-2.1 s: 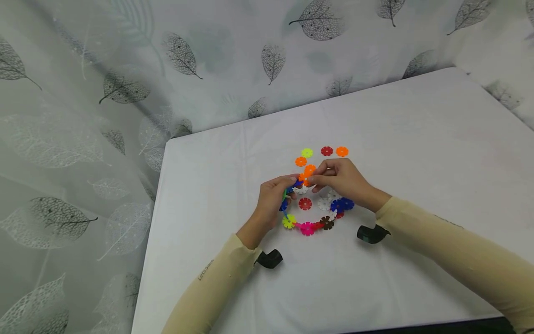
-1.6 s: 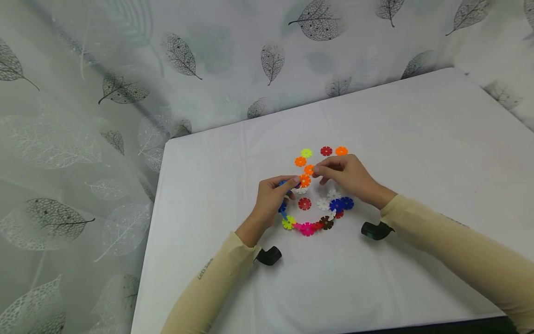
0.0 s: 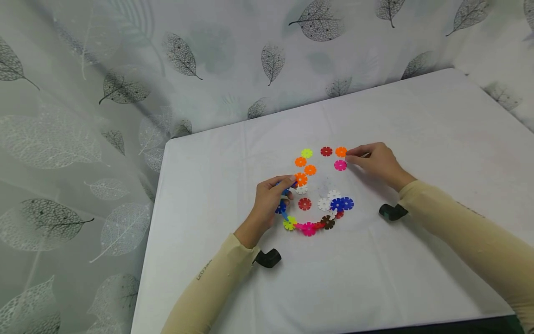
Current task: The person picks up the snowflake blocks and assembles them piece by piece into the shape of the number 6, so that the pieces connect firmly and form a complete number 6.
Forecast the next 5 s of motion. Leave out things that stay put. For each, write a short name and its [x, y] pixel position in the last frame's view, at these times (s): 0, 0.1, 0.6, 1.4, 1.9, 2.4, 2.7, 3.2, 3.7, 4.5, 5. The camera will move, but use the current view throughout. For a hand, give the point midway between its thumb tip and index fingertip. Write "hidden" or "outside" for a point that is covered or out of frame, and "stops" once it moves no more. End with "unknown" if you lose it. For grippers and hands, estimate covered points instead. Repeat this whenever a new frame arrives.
pink snowflake block: [340, 165] [340, 165] [340, 165] [317, 176] [314, 179] [314, 180] [316, 181] [315, 181] [307, 184] [300, 180] [299, 179]
right hand: [350, 157] [347, 161] [345, 166] [323, 178] [320, 183] [320, 185] [319, 185] [319, 186] [315, 186] [360, 143] [362, 151]

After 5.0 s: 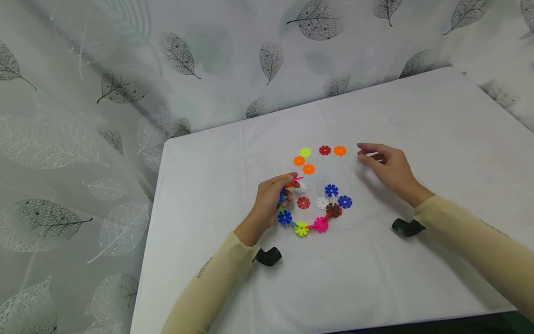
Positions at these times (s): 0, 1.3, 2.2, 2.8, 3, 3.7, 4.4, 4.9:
multicolored snowflake block chain: [309, 207] [308, 206] [312, 207] [315, 205] [316, 205] [317, 203] [310, 204] [292, 201]
pink snowflake block: [298, 178] [296, 178] [305, 181] [308, 179] [307, 178] [305, 180] [294, 182] [275, 180]
dark blue snowflake block: [345, 201] [349, 201] [320, 175] [318, 175] [318, 174] [314, 176] [303, 176] [283, 173]
left hand: [296, 177] [294, 177] [303, 177] [306, 178] [307, 178] [306, 177] [297, 175] [278, 173]
right hand: [361, 150] [352, 202] [325, 175] [322, 175] [322, 175] [329, 162] [338, 164] [340, 171]

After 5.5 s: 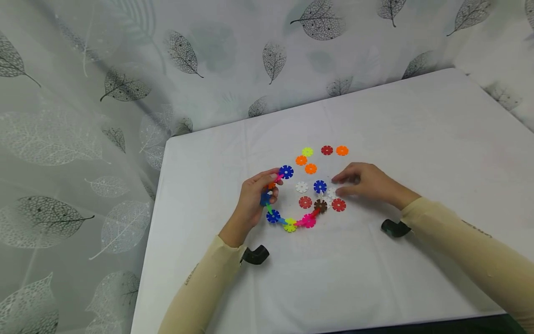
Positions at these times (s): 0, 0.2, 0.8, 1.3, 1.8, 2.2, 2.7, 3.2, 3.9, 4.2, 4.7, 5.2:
pink snowflake block: [279, 179] [279, 177] [283, 181] [285, 181] [287, 181] [290, 182] stops
dark blue snowflake block: [286, 172] [286, 171] [290, 176] [294, 175] [295, 175] [297, 176] stops
white snowflake block: [333, 192] [331, 193] [333, 188] [320, 178] [307, 180] stops
left hand: [280, 172] [281, 171] [286, 174] [289, 174] [290, 173] [293, 174] stops
right hand: [338, 188] [337, 192] [338, 188] [325, 179] [314, 183] [313, 187] [314, 186] [318, 178] [323, 189] [324, 189] [322, 192] [320, 192]

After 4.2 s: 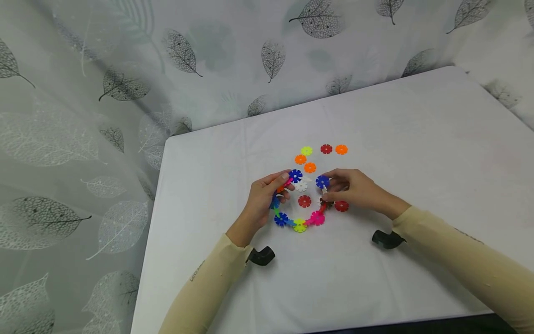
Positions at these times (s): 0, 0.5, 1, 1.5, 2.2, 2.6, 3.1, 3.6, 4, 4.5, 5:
left hand: [292, 174] [293, 176] [294, 176] [297, 180] [296, 181] [297, 183] [295, 181] [298, 183] [301, 183] [302, 186] [291, 173]
right hand: [323, 188] [321, 191] [319, 190] [320, 193] [319, 195] [318, 196] [319, 198] [317, 198] [318, 198] [318, 200] [322, 193]

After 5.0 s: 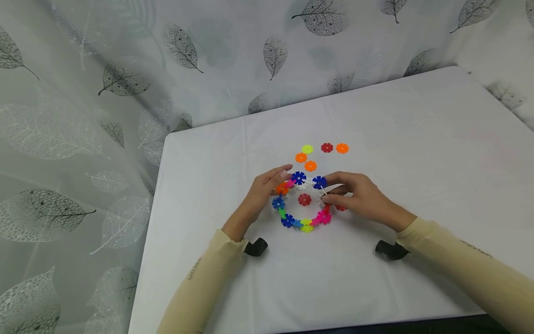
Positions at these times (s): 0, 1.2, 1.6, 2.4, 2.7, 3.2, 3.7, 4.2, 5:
multicolored snowflake block chain: [302, 201] [311, 212] [311, 217] [311, 214] stops
pink snowflake block: [290, 184] [306, 187] [309, 191] [312, 188] [313, 188] [316, 187] [320, 186] stops
dark blue snowflake block: [299, 178] [316, 186] [320, 192] [322, 190] [324, 189] [325, 188] [328, 189] stops
white snowflake block: [309, 181] [324, 192] [329, 199] [329, 197] [330, 197] [331, 196] stops
red snowflake block: [341, 207] [341, 207] [341, 207] [341, 200] [340, 194] [327, 168] [316, 164] [301, 179] [298, 180]
left hand: [293, 171] [294, 206] [293, 207] [293, 203] [294, 201] [296, 198] [300, 196] stops
right hand: [324, 192] [333, 206] [341, 204] [344, 203] [343, 192] [335, 166] [324, 162] [307, 175] [303, 178]

